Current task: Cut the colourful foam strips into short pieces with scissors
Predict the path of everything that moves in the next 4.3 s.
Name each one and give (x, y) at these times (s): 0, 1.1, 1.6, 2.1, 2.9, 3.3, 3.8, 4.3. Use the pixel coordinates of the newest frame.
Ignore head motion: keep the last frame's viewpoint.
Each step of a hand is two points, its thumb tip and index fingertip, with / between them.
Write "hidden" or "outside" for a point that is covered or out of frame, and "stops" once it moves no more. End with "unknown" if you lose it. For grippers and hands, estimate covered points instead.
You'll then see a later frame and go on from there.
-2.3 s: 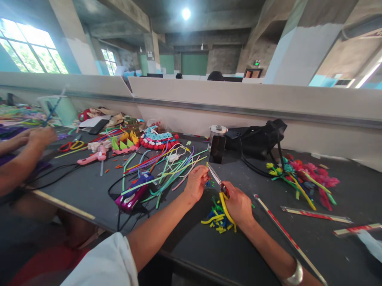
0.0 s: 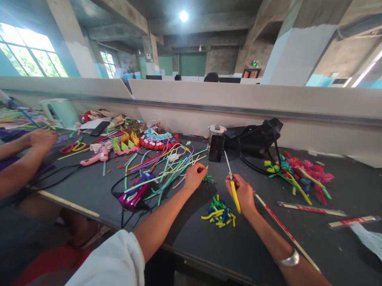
short yellow strip piece: (207, 168) hidden hidden hidden hidden hidden hidden (213, 187)
short yellow strip piece: hidden (220, 198) (221, 185) (219, 182) (223, 182) (224, 185) (219, 174) (214, 169)
left hand: (206, 171)/(206, 172) (220, 202)/(222, 202) (222, 187)/(220, 188) (220, 183)/(220, 183) (223, 185)/(223, 181) (227, 190)/(224, 189) (219, 178)/(218, 179) (214, 172)/(212, 175)

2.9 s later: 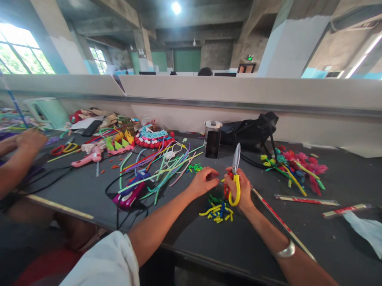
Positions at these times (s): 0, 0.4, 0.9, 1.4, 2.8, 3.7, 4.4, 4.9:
yellow-handled scissors: (235, 175) (232, 176) (234, 175) (232, 178) (239, 175) (236, 177) (231, 179) (218, 181)
short yellow strip piece: (220, 179) (221, 181) (215, 171) (210, 165) (207, 166) (219, 178) (210, 166) (207, 162)
left hand: (219, 181)/(220, 177) (224, 186)/(221, 186) (216, 174)/(214, 176) (210, 169)/(208, 171) (207, 168)/(205, 172) (216, 180)/(217, 182) (209, 168)/(207, 172) (209, 167)/(207, 169)
right hand: (227, 174)/(228, 171) (224, 178)/(224, 174) (222, 177)/(225, 171) (220, 179)/(223, 174) (228, 175)/(233, 170) (223, 178)/(228, 171) (222, 178)/(224, 173) (219, 184)/(218, 178)

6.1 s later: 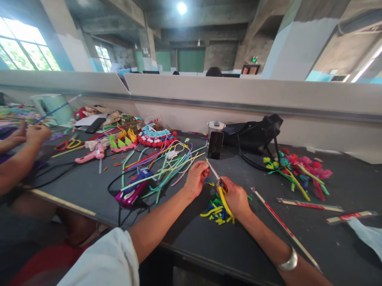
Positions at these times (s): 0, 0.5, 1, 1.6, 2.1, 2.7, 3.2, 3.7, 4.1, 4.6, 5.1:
yellow-handled scissors: (220, 184) (222, 182) (220, 184) (236, 177) (236, 177) (236, 177) (230, 179) (220, 183) stops
short yellow strip piece: (207, 161) (206, 161) (207, 161) (221, 181) (220, 182) (221, 182) (214, 168) (206, 161) stops
left hand: (208, 165)/(207, 166) (207, 165)/(206, 166) (208, 165)/(207, 167) (220, 183)/(219, 184) (218, 183)/(215, 184) (220, 185)/(221, 187) (215, 172)/(215, 173) (208, 165)/(207, 167) stops
right hand: (220, 185)/(219, 183) (220, 184)/(221, 180) (219, 186)/(219, 182) (225, 177)/(229, 171) (224, 179)/(227, 170) (226, 179)/(228, 171) (224, 179)/(225, 173) (221, 186)/(220, 179) stops

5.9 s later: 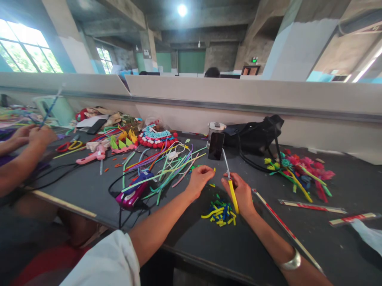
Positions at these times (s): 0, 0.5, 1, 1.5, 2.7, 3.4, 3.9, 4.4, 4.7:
yellow-handled scissors: (230, 180) (231, 179) (230, 180) (229, 181) (219, 185) stops
short yellow strip piece: (214, 169) (221, 183) (220, 184) (219, 184) (205, 160) stops
left hand: (214, 174)/(214, 175) (221, 186)/(220, 188) (219, 183)/(220, 185) (221, 185)/(218, 188) (206, 164)/(204, 168) stops
right hand: (224, 180)/(224, 177) (224, 180)/(225, 175) (224, 181)/(225, 174) (224, 182)/(223, 175) (220, 187)/(219, 182) stops

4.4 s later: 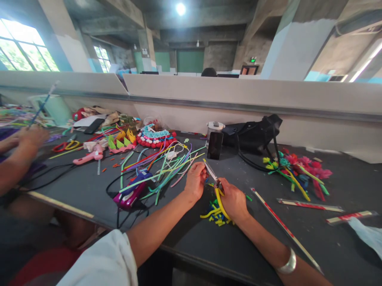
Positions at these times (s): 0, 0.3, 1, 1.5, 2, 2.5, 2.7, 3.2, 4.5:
yellow-handled scissors: (217, 186) (216, 186) (217, 186) (217, 185) (219, 185) (219, 185) (220, 185) (225, 182) (235, 178)
short yellow strip piece: (204, 161) (204, 161) (206, 162) (208, 162) (212, 169) (213, 170) (214, 171) (214, 168) (224, 181)
left hand: (206, 164)/(204, 168) (206, 164)/(204, 168) (207, 165)/(205, 170) (210, 167)/(207, 171) (214, 171)/(212, 173) (215, 171)/(213, 174) (216, 173)/(215, 175) (215, 172)/(213, 176) (223, 187)/(222, 189)
right hand: (220, 188)/(218, 184) (220, 190)/(217, 184) (219, 189)/(217, 185) (220, 189)/(218, 184) (221, 189)/(219, 182) (221, 189)/(219, 183) (221, 188)/(219, 183) (222, 185)/(221, 180) (224, 179)/(227, 173)

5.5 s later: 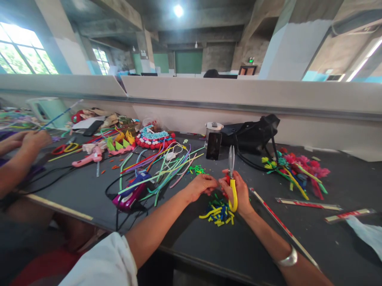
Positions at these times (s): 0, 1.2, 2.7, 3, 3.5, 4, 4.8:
yellow-handled scissors: (232, 179) (217, 186) stops
short yellow strip piece: (218, 184) (208, 165) (207, 164) (206, 163) (206, 164) (206, 164) (203, 163)
left hand: (220, 185)/(215, 188) (208, 170)/(207, 170) (208, 169)/(206, 170) (208, 168)/(206, 170) (208, 168)/(205, 170) stops
right hand: (220, 180)/(223, 173) (215, 187)/(216, 181) (215, 187)/(216, 184) (216, 187)/(215, 185) stops

